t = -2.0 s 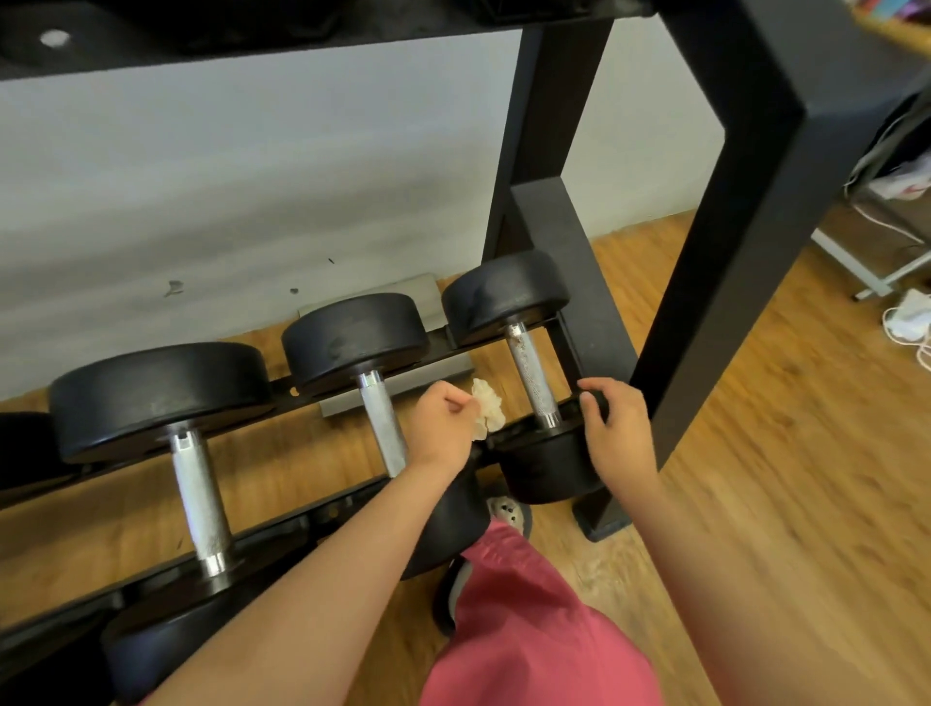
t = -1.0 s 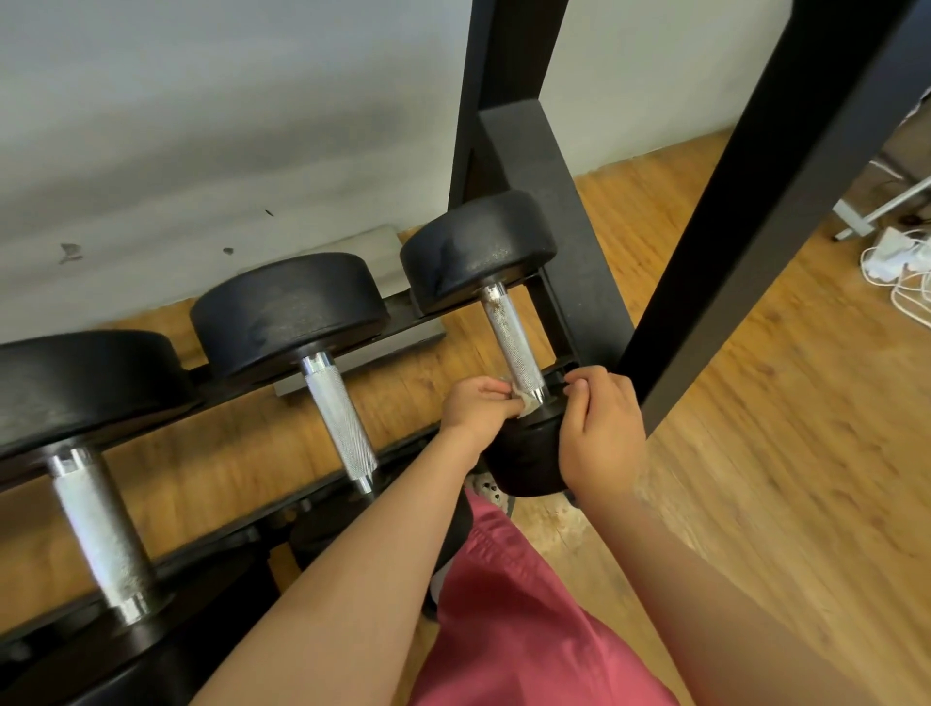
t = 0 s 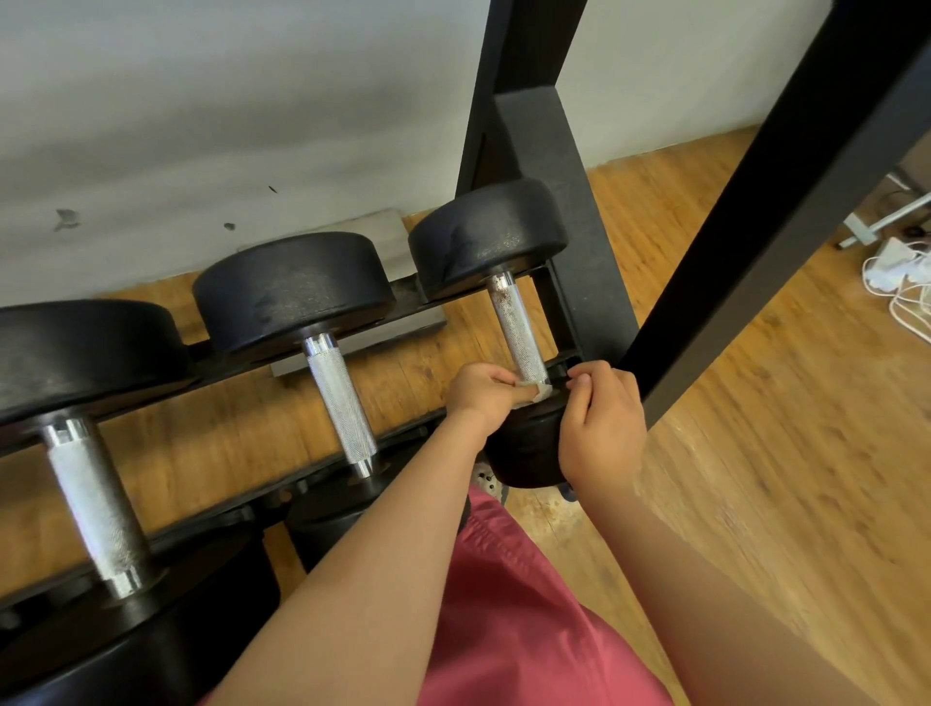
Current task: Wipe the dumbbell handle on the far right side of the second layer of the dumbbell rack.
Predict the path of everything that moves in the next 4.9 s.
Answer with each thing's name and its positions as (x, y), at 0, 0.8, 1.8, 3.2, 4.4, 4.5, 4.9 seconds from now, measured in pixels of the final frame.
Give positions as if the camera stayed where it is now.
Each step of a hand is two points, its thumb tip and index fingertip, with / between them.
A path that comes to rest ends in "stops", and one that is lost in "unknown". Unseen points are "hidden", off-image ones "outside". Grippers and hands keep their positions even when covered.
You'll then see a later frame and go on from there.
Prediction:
crumpled off-white wipe: (537, 393) (527, 384) (519, 382) (535, 362) (527, 345) stops
left hand: (537, 390)/(525, 386) (535, 377)/(520, 373) (536, 369)/(508, 366) (532, 362)/(519, 371) (512, 335)/(495, 329) (525, 323)/(502, 319) (528, 317)/(505, 308)

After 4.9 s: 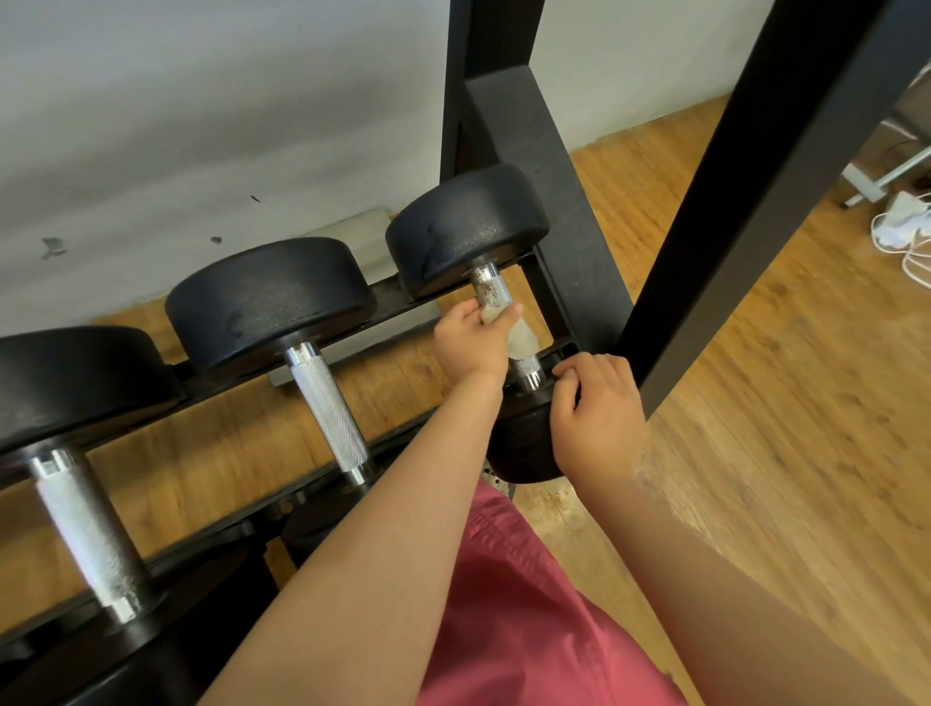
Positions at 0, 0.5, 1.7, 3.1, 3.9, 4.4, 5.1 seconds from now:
crumpled off-white wipe: (514, 330) (516, 340) (503, 293) (491, 284) (493, 295) (529, 377) (516, 379)
left hand: (515, 308)/(492, 300) (518, 332)/(493, 326) (505, 279)/(488, 297) (503, 267)/(484, 279) (493, 280)/(478, 290) (538, 371)/(514, 384) (525, 379)/(506, 373)

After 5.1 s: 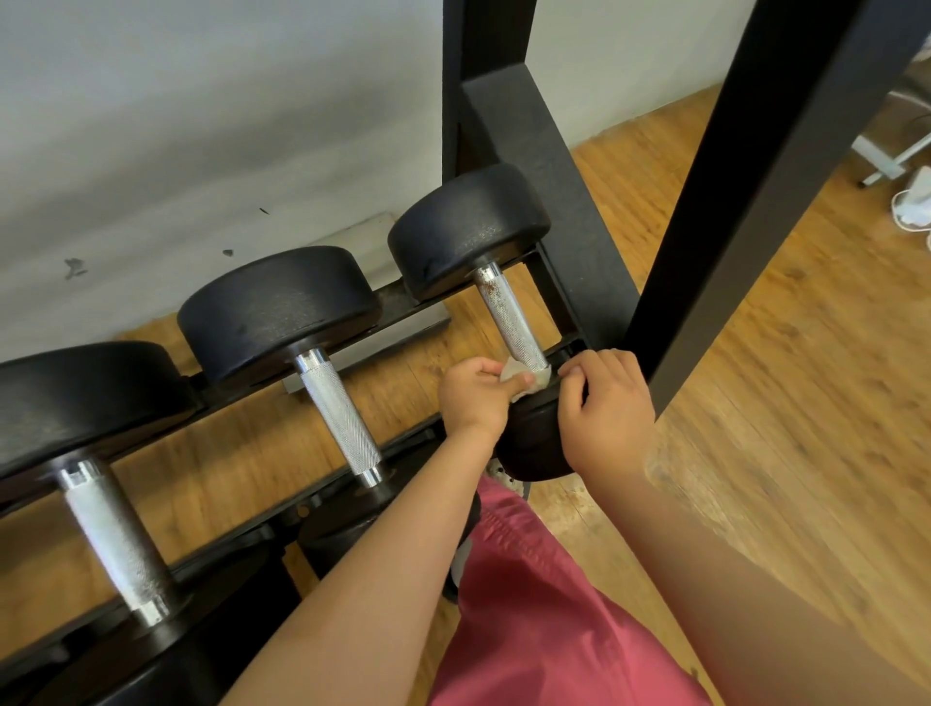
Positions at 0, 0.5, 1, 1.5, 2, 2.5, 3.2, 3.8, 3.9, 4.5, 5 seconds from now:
crumpled off-white wipe: (524, 377) (506, 319) (501, 308) (474, 373) (279, 443) outside outside outside hidden hidden hidden
left hand: (533, 376)/(513, 372) (501, 313)/(482, 306) (489, 308)/(477, 290) (460, 370)/(450, 332) (236, 444)/(255, 431) outside outside outside unknown
right hand: (582, 366)/(566, 383) (582, 365)/(564, 382) (583, 365)/(565, 382) (574, 362)/(566, 377) (414, 399)/(420, 384) outside outside outside unknown

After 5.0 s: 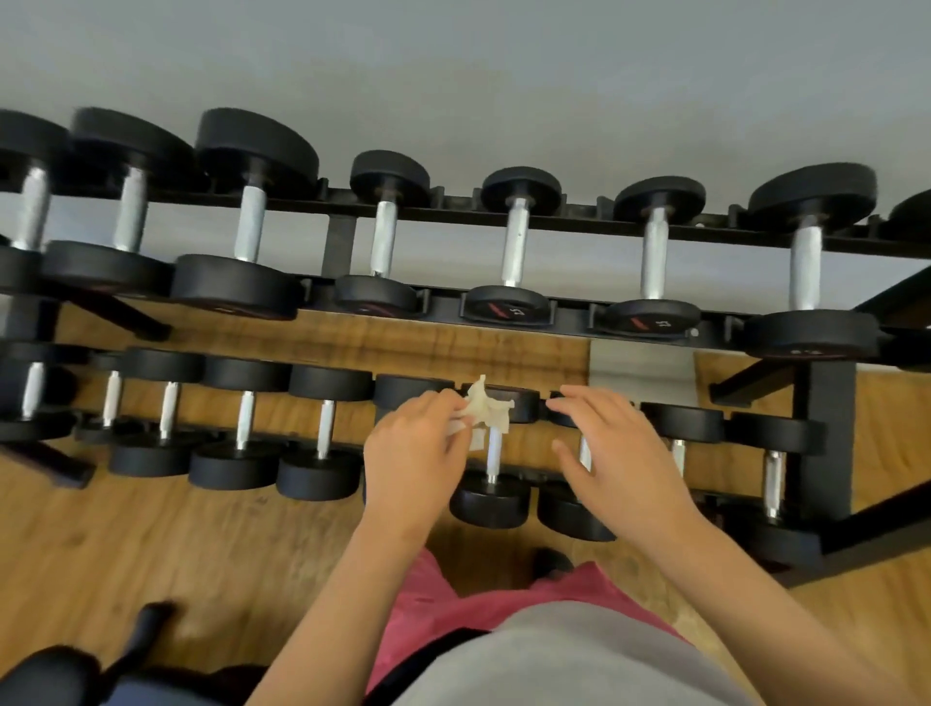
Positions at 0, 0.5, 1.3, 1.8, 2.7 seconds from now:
crumpled off-white wipe: (486, 410) (219, 378) outside outside outside
left hand: (458, 422)/(459, 418) (189, 381)/(194, 376) outside outside outside
right hand: (553, 444)/(546, 404) (307, 412)/(314, 375) outside outside outside

